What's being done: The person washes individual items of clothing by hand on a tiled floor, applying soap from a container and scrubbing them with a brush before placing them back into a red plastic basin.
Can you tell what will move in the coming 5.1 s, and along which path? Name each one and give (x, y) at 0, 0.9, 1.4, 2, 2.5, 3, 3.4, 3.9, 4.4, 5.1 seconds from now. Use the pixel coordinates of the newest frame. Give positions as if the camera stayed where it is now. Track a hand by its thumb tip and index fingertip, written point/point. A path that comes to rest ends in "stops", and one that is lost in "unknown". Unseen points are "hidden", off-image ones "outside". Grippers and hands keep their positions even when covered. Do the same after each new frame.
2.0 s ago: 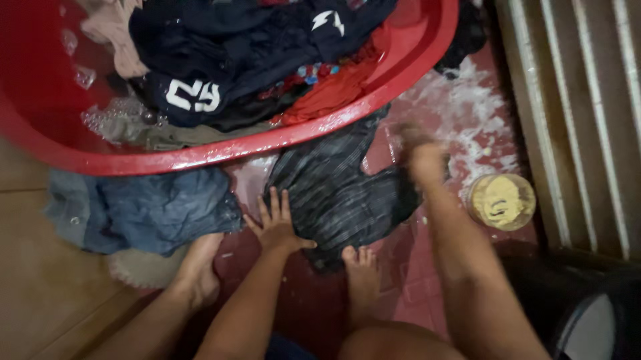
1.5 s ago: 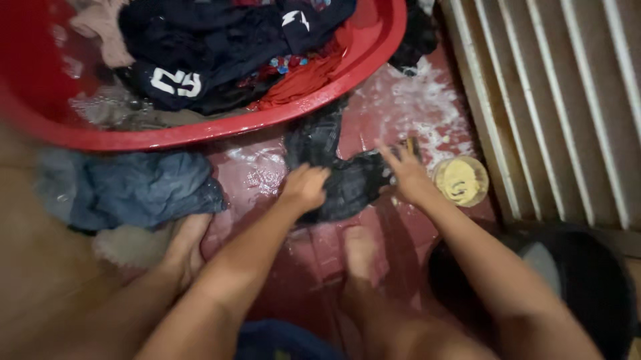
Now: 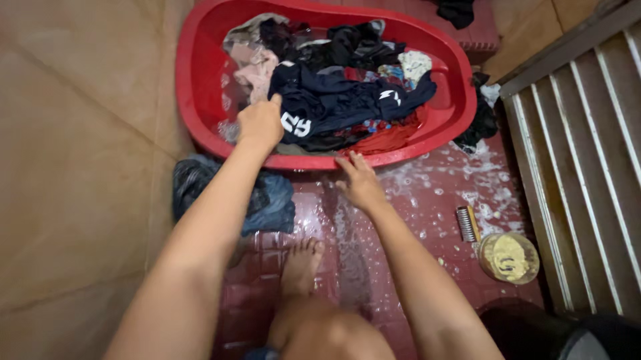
navy shorts with white print: (340, 100) (501, 133) (469, 232) (537, 241) (460, 252) (500, 233) (430, 233) (389, 219) (382, 211) (382, 211)
wooden scrub brush: (468, 224) (468, 224) (468, 224) (468, 224) (468, 224) (468, 224) (468, 224) (462, 221) (449, 239) (449, 239)
left hand: (270, 121)/(268, 112) (621, 156)/(588, 147) (498, 163)/(509, 153) (632, 344)/outside (436, 142)/(461, 134) (535, 163)/(528, 141) (371, 230)/(366, 211) (359, 268)/(381, 260) (341, 220)/(351, 218) (347, 257)/(359, 244)
right hand: (335, 185)/(339, 158) (453, 146)/(447, 143) (480, 251)/(491, 230) (447, 211)/(433, 204) (547, 306)/(555, 295) outside (448, 301)/(441, 275) (459, 227)/(480, 221) (463, 241)/(467, 240) (424, 229)/(419, 225)

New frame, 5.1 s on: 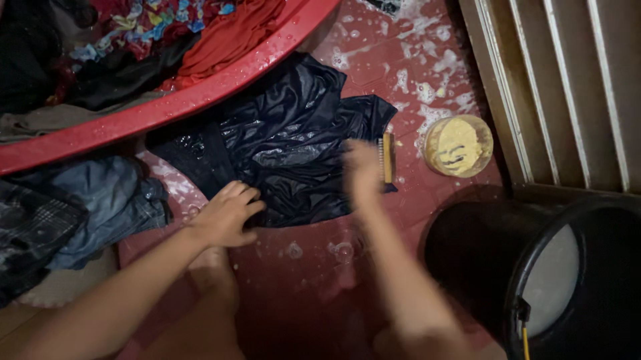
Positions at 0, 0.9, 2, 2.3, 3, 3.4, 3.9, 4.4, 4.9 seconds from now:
navy shorts with white print: (280, 150) (273, 155) (276, 162) (273, 154) (287, 166) (283, 167) (279, 163) (290, 166) (283, 154)
wooden scrub brush: (386, 158) (386, 158) (256, 206) (311, 153) (377, 124) (365, 121) (291, 146) (277, 224) (334, 195)
left hand: (251, 231)/(262, 207) (244, 222)/(258, 206) (241, 240)/(240, 235) (256, 243)/(247, 236) (263, 247)/(245, 245) (262, 252)/(247, 248) (257, 253)/(241, 249) (260, 247)/(245, 246) (256, 243)/(242, 246)
right hand: (353, 150)/(347, 144) (330, 195)/(325, 180) (298, 177)/(293, 170) (330, 153)/(330, 137) (362, 128)/(356, 126) (347, 120)/(342, 117) (319, 143)/(310, 122) (322, 187)/(314, 172) (343, 212)/(333, 206)

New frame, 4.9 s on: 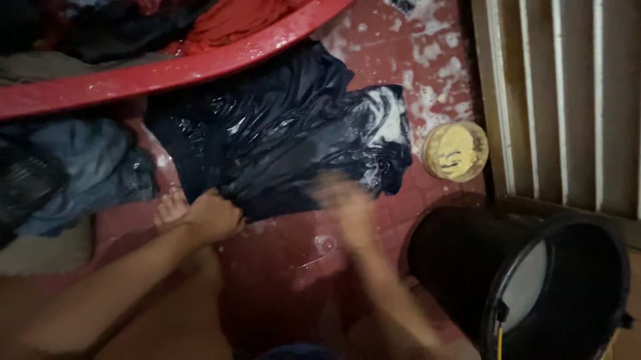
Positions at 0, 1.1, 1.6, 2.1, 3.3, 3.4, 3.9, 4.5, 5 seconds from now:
navy shorts with white print: (280, 140) (276, 151) (273, 146) (266, 161) (276, 186) (285, 189) (290, 198) (298, 169) (296, 171)
wooden scrub brush: (329, 188) (335, 151) (263, 176) (415, 101) (424, 106) (424, 106) (424, 106) (420, 97) (370, 116)
left hand: (241, 226)/(226, 227) (231, 237)/(221, 236) (217, 243)/(206, 240) (215, 254)/(210, 232) (224, 164)/(220, 153) (210, 183)/(212, 168) (225, 158)/(215, 145) (221, 194)/(221, 157) (225, 202)/(227, 195)
right hand: (334, 205)/(325, 199) (319, 171)/(315, 158) (302, 160)/(295, 156) (400, 109)/(403, 92) (399, 140)/(383, 142) (402, 177)/(393, 181) (387, 160)/(396, 157) (402, 103)/(424, 94) (358, 126)/(351, 117)

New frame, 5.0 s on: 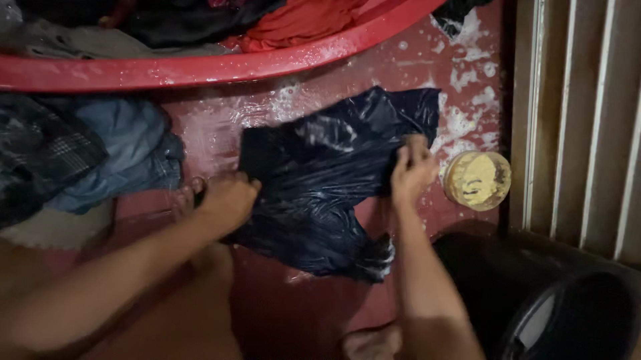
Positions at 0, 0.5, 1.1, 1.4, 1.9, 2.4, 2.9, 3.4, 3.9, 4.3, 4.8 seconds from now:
navy shorts with white print: (320, 180) (330, 198) (326, 203) (318, 209) (317, 209) (315, 204) (338, 191) (317, 151) (4, 61) outside outside
wooden scrub brush: (415, 148) (376, 145) (298, 180) (432, 131) (376, 146) (333, 189) (468, 132) (397, 134) stops
long black garment: (60, 12) (60, 12) (60, 12) (60, 12) (60, 12) (60, 12) (60, 12) (60, 12) (60, 12) (60, 12) outside
left hand: (245, 197)/(248, 190) (264, 221)/(264, 215) (268, 215)/(265, 206) (266, 211)/(264, 209) (261, 223)/(258, 223) (262, 216)/(258, 215) (278, 237)/(303, 193) (254, 192)/(256, 159) outside (40, 39)/outside outside
right hand: (395, 152)/(389, 141) (347, 168)/(352, 152) (340, 165)/(338, 150) (421, 129)/(424, 113) (370, 153)/(368, 140) (350, 175)/(351, 163) (434, 147)/(457, 119) (322, 151)/(327, 130) outside (108, 54)/outside outside

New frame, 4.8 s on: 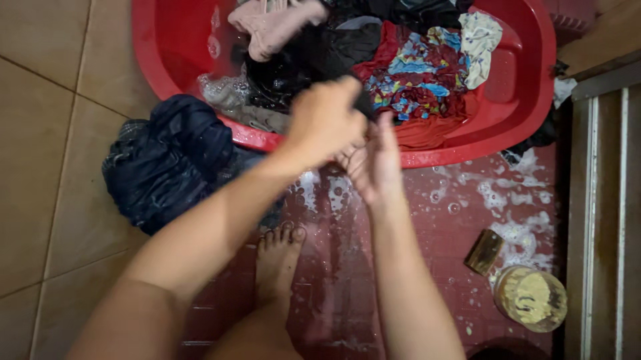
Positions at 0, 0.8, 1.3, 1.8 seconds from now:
long black garment: (320, 70) (509, 253) (483, 268) (420, 243)
left hand: (351, 115)/(344, 105) (422, 212)/(433, 201) (434, 281)/(432, 257) (368, 260)/(379, 247)
right hand: (373, 113)/(358, 105) (635, 359)/(593, 292) (633, 315)/(580, 268) (393, 278)/(404, 285)

